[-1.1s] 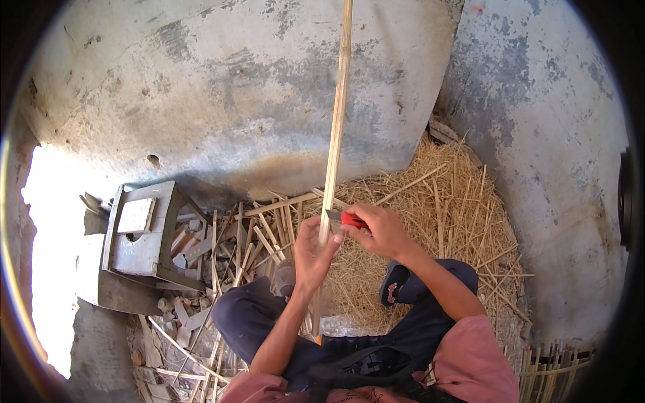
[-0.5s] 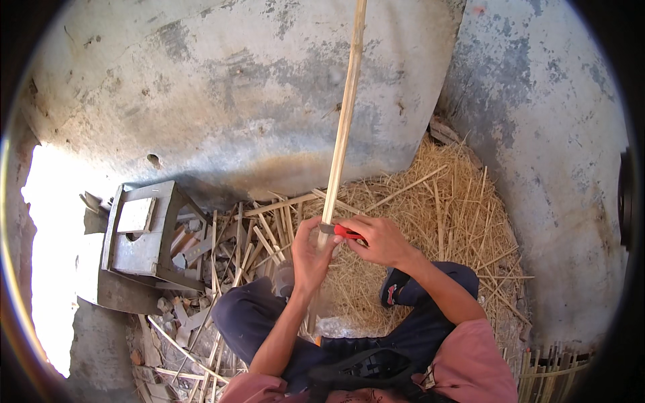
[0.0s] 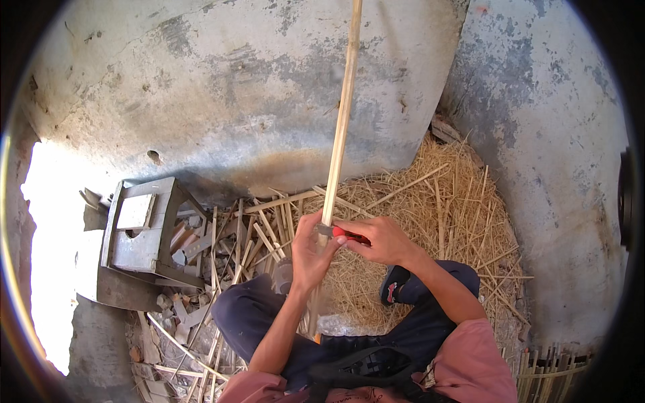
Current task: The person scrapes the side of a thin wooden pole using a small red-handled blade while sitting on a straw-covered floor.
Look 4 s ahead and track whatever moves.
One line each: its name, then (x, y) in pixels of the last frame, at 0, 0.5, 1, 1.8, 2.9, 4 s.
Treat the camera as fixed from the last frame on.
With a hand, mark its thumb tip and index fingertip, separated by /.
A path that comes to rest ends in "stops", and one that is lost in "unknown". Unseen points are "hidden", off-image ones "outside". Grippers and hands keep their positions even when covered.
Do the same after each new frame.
left hand: (344, 238)/(327, 209) (344, 237)/(327, 210) (341, 235)/(327, 214) (341, 234)/(325, 226) (342, 234)/(331, 228) (343, 232)/(332, 230)

